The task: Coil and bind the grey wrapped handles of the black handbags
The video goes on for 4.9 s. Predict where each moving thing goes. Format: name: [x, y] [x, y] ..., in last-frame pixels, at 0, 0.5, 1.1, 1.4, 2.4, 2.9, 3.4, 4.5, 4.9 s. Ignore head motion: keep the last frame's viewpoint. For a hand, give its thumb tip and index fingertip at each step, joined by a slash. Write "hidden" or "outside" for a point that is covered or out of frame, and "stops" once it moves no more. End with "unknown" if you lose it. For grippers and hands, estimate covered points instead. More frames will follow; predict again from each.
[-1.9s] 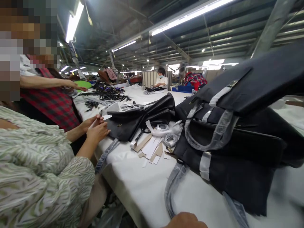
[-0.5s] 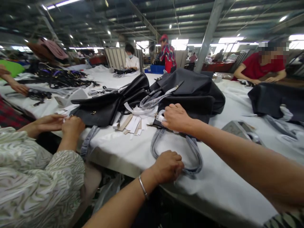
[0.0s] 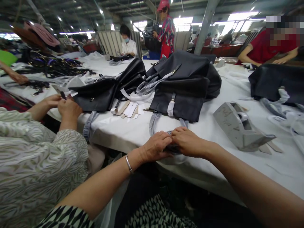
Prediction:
coiled grey wrapped strap: [172, 143] [172, 143] [177, 142] [179, 142] [184, 141] [182, 140] stops
brown and white cardboard strip: hidden hidden hidden hidden hidden hidden [135, 112] [165, 143] [170, 158]
left hand: [175, 155]/[172, 144] [170, 151]/[173, 144] [174, 151]/[176, 142] [174, 152]/[175, 144] [178, 151]/[177, 144] [139, 111]/[137, 111] [141, 110]/[138, 110] [155, 156]/[156, 155] [177, 157]/[175, 168]
right hand: [177, 145]/[175, 144] [175, 152]/[171, 141] [179, 153]/[174, 142] [180, 152]/[175, 145] [197, 142]/[196, 135] unknown

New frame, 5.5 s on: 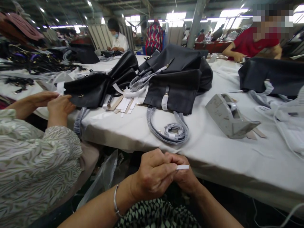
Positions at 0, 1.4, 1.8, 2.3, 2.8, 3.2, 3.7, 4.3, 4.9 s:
coiled grey wrapped strap: [175, 132] [175, 132] [175, 132] [175, 132] [175, 132] [175, 132] [176, 132] [173, 124] [175, 127]
brown and white cardboard strip: [175, 168] [164, 170] [173, 172] [163, 151] [181, 139] [197, 152] [211, 171] [185, 153] [184, 152]
brown and white cardboard strip: hidden [176, 191] [156, 151] [141, 121] [131, 100] [131, 104] stops
left hand: [176, 171]/[180, 170] [164, 166]/[164, 157] [169, 150]/[171, 146] [161, 141]/[158, 145] [124, 87]/[124, 90] [160, 116]/[160, 109] [171, 144]/[175, 136] [170, 130]/[172, 125] [167, 131]/[170, 129]
right hand: [162, 171]/[167, 172] [164, 166]/[161, 177] [172, 151]/[169, 162] [160, 152]/[159, 143] [180, 129]/[180, 132] [198, 139]/[196, 139] [203, 150]/[199, 146] [175, 129]/[174, 126] [176, 141]/[178, 135]

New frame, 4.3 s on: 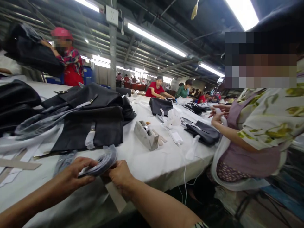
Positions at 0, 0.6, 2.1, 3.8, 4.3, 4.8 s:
coiled grey wrapped strap: [101, 163] [107, 164] [97, 166] hidden hidden [106, 171]
brown and white cardboard strip: [113, 192] [115, 190] hidden hidden hidden [107, 200]
left hand: [95, 173]/[98, 165] [95, 176]/[100, 170] [92, 183]/[92, 181] unknown
right hand: [96, 170]/[98, 166] [103, 183]/[106, 174] [86, 154]/[90, 155] [212, 114]/[215, 113] [206, 131]/[207, 130] [142, 171]/[138, 166]

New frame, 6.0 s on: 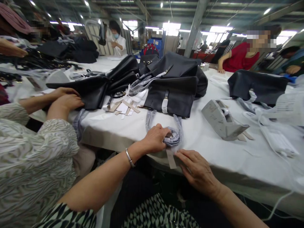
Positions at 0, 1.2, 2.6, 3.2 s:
coiled grey wrapped strap: [171, 136] [167, 136] stops
brown and white cardboard strip: [171, 156] [168, 140] [166, 134] [167, 137]
left hand: [164, 144]/[170, 135] [166, 146]/[166, 127] [164, 143]/[166, 127] [162, 140]/[164, 132]
right hand: [183, 161]/[175, 154] [174, 137]/[169, 134] [168, 132]/[168, 134] [168, 131]/[169, 136]

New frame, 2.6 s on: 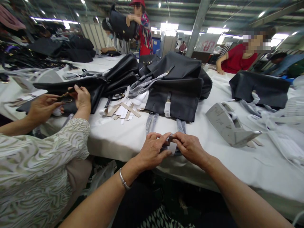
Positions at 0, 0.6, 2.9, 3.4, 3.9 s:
coiled grey wrapped strap: [171, 143] [173, 145] [177, 147] [173, 146] [174, 145]
left hand: [170, 153]/[172, 134] [168, 149]/[170, 141] unknown

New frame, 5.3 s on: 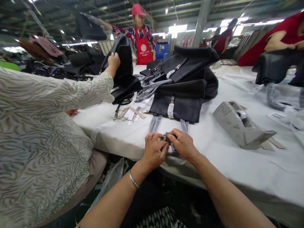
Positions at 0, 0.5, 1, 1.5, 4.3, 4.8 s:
brown and white cardboard strip: [168, 140] [168, 143] [168, 147] [167, 150] [168, 146] [168, 146]
left hand: [167, 145]/[168, 147] [168, 143]/[165, 143] [167, 146]/[168, 147] [165, 147]/[170, 148] [169, 151]/[168, 143] [169, 151]/[168, 143]
right hand: [169, 135]/[169, 139] [168, 139]/[169, 143] [169, 145]/[168, 148] [170, 153]/[167, 155] [256, 114]/[254, 113] [288, 139]/[289, 142]

